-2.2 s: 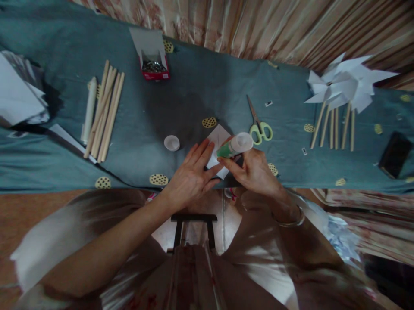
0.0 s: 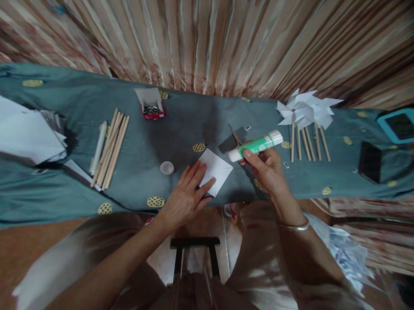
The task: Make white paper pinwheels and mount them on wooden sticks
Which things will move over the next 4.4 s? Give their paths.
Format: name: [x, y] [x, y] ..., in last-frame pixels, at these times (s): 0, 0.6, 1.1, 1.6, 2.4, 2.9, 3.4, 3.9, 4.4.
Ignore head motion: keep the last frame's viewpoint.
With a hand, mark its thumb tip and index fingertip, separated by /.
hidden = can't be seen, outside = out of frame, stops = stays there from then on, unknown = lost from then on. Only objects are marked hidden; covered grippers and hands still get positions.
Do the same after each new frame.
green and white glue stick: [256, 146] [241, 140] [218, 142] [214, 146] [205, 153] [200, 155] [174, 149] stops
white glue stick cap: [167, 168] [167, 168] [183, 158] [183, 155] [183, 158] [179, 160] [157, 160] stops
left hand: [209, 197]/[214, 182] [169, 173]/[172, 162] [185, 165]/[179, 145] [188, 160]/[185, 148] [187, 164]/[187, 151] [189, 166]/[186, 152] [170, 160]/[164, 152] [201, 190]/[205, 178] [206, 192]/[210, 188]
right hand: [242, 151]/[244, 154] [243, 135]/[236, 145] [223, 138]/[221, 142] [218, 144]/[218, 146] [208, 150]/[207, 152] [202, 153]/[202, 153] [215, 159]/[216, 153] [223, 171]/[214, 166] [226, 185]/[215, 180]

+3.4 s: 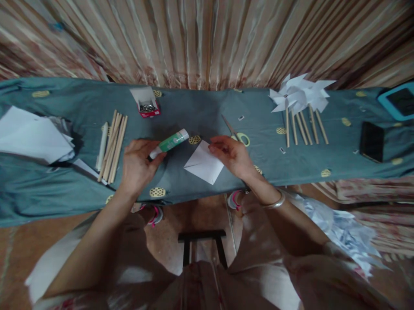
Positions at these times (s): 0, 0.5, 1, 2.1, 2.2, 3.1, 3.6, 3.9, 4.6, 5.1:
left hand: [167, 152]/[161, 147] [198, 179]/[201, 168] [203, 180]/[207, 177] [205, 182]/[210, 179] [205, 182]/[210, 178] [205, 179]/[209, 177] [205, 179]/[209, 177] [205, 179]/[209, 178] [206, 180]/[209, 176] [196, 175]/[200, 174]
right hand: [208, 148]/[210, 143] [217, 159]/[209, 156] [222, 173]/[211, 169] [211, 177]/[213, 179] [211, 177]/[214, 178] [212, 176]/[210, 172] [219, 174]/[208, 173] [218, 176]/[206, 174] [221, 168]/[208, 168] [223, 166]/[216, 164]

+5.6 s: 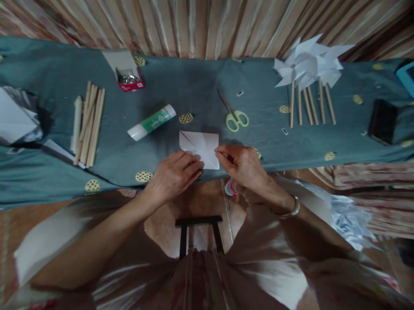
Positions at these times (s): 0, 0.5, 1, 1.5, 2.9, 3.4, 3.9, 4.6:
right hand: [219, 154]/[215, 157] [218, 163]/[208, 160] [209, 160]/[207, 163] [207, 158]/[207, 162] [207, 158]/[207, 161] [207, 158]/[205, 158] [207, 158]/[203, 158] [202, 160]/[193, 161]

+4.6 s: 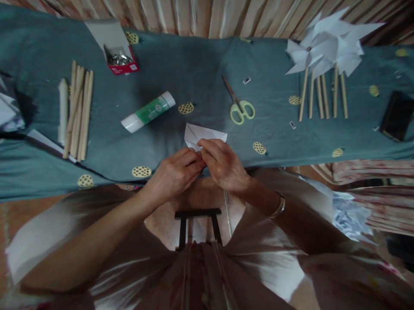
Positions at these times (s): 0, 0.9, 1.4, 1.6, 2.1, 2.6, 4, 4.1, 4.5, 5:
left hand: [203, 168]/[205, 167] [188, 157]/[194, 152] [195, 160]/[197, 154] [195, 162]/[198, 158] [194, 162]/[196, 162] [197, 166]/[203, 160] stops
right hand: [203, 155]/[193, 156] [226, 146]/[211, 135] [221, 150]/[209, 147] [220, 151]/[208, 148] [211, 153]/[206, 152] [206, 151]/[205, 154] [207, 153]/[203, 152] [210, 156]/[203, 151] [208, 156]/[203, 150] [209, 155]/[198, 147]

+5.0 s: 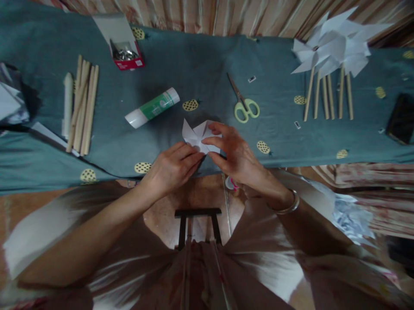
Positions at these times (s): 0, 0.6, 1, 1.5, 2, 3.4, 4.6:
left hand: [201, 161]/[204, 157] [200, 161]/[204, 157] [200, 161]/[204, 158] [198, 160]/[201, 157] [187, 147]/[191, 145] [197, 165]/[203, 161] [202, 166]/[208, 161]
right hand: [212, 153]/[201, 145] [211, 153]/[197, 148] [206, 150]/[198, 149] [215, 145]/[202, 140] [218, 140]/[215, 132] [214, 152]/[211, 154] [211, 150]/[208, 150]

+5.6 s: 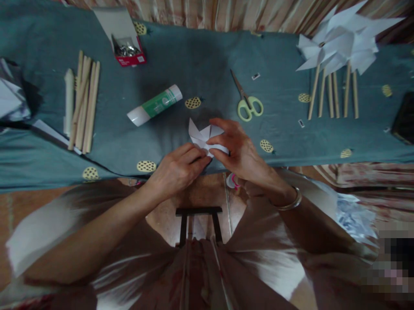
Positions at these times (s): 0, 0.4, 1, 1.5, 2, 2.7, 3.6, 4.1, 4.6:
white pinwheel paper square: [206, 141] [207, 142] [205, 143] [202, 141] [202, 138] [197, 106] [205, 103] [208, 105] [209, 100]
left hand: [205, 165]/[210, 162] [205, 164]/[209, 163] [190, 149]/[195, 144] [187, 142]/[191, 130] [200, 137]/[197, 123] [202, 114]/[192, 104] [208, 107]/[197, 92] [210, 108]/[202, 86] [211, 100]/[204, 85]
right hand: [214, 149]/[204, 148] [215, 152]/[203, 152] [214, 159]/[202, 147] [212, 157]/[201, 147] [212, 149]/[199, 143] [206, 121]/[207, 87] [205, 111]/[214, 99] [208, 112]/[216, 101] [209, 109]/[217, 102]

